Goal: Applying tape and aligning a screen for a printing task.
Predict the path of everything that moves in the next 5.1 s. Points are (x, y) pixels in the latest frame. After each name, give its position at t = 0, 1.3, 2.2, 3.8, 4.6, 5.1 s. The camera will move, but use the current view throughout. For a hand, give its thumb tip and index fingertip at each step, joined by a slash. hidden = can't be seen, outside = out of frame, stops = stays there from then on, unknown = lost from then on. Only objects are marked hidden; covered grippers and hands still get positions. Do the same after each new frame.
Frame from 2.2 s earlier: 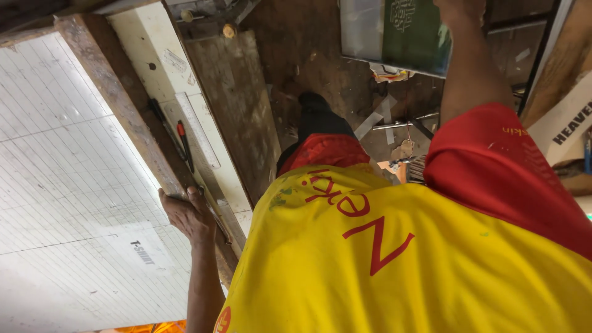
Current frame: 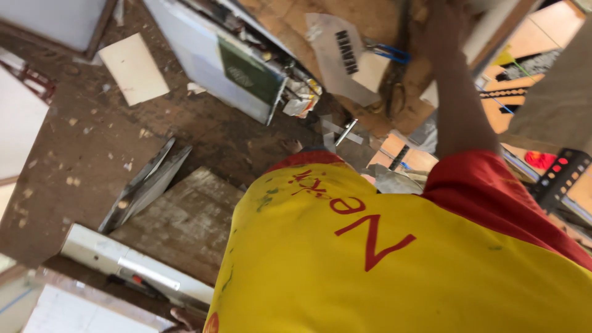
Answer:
blue-handled snips: (387, 52) (387, 52) (387, 52) hidden (294, 146) (300, 142)
piece of brown tape: hidden (385, 31) (229, 168) (222, 186) (255, 193) (256, 194)
right hand: (419, 24)/(433, 4) (402, 12)/(406, 9) (239, 167)/(215, 139) unknown

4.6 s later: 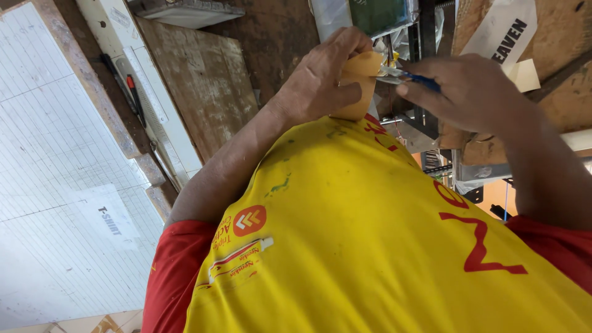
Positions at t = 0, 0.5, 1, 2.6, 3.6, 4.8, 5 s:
blue-handled snips: (410, 79) (414, 81) (393, 70) hidden (158, 169) (192, 147) (195, 125)
piece of brown tape: (357, 85) (353, 87) (355, 80) (169, 109) (118, 183) (124, 197) (126, 212)
left hand: (355, 86)/(363, 49) (352, 87)/(360, 48) (358, 52)/(359, 46) (168, 121)/(172, 107) (128, 191)/(113, 182) (134, 208)/(127, 193) (137, 220)/(130, 207)
right hand: (402, 92)/(414, 78) (407, 95)/(412, 79) (364, 91)/(375, 81) outside/(409, 5) (143, 191)/(169, 184) (185, 166)/(197, 162) (184, 137)/(190, 134)

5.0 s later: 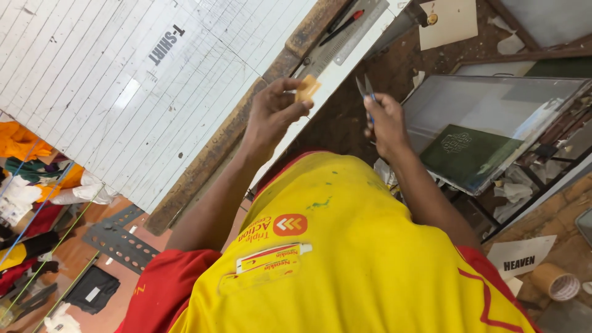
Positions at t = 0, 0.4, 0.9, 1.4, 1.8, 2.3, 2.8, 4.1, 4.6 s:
blue-handled snips: (368, 97) (332, 68) (313, 73) stops
piece of brown tape: (307, 90) (274, 88) (295, 63) (285, 75) (263, 125) (186, 162) (158, 141) (162, 77) hidden
small torn piece of brown tape: hidden hidden hidden hidden (251, 86) (237, 82) (209, 1) outside outside
left hand: (312, 107)/(308, 90) (277, 101)/(270, 85) (298, 77)/(289, 63) (294, 82)/(282, 65) (266, 131)/(238, 92) (191, 165)/(181, 156) (158, 140)/(160, 140) (177, 85)/(160, 76) (194, 82)/(167, 73)
right hand: (368, 98)/(367, 99) (332, 70)/(338, 60) (305, 61)/(296, 53) (292, 66)/(284, 63) (263, 88)/(258, 87) (240, 81)/(238, 82) outside outside (235, 3)/outside

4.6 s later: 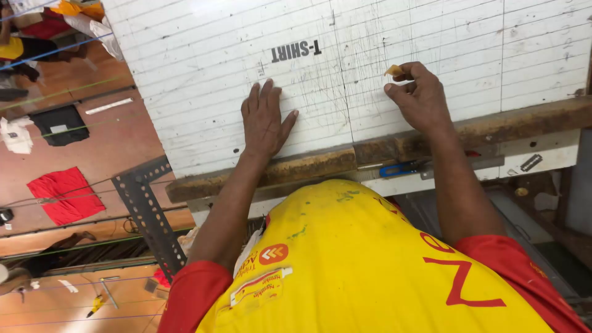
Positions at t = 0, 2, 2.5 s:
small torn piece of brown tape: (394, 71) (353, 44) (356, 36)
left hand: (294, 112)/(278, 89) (272, 34)/(257, 26) (283, 104)/(264, 75)
right hand: (386, 86)/(395, 71) (344, 78)/(357, 39) (343, 70)/(359, 36)

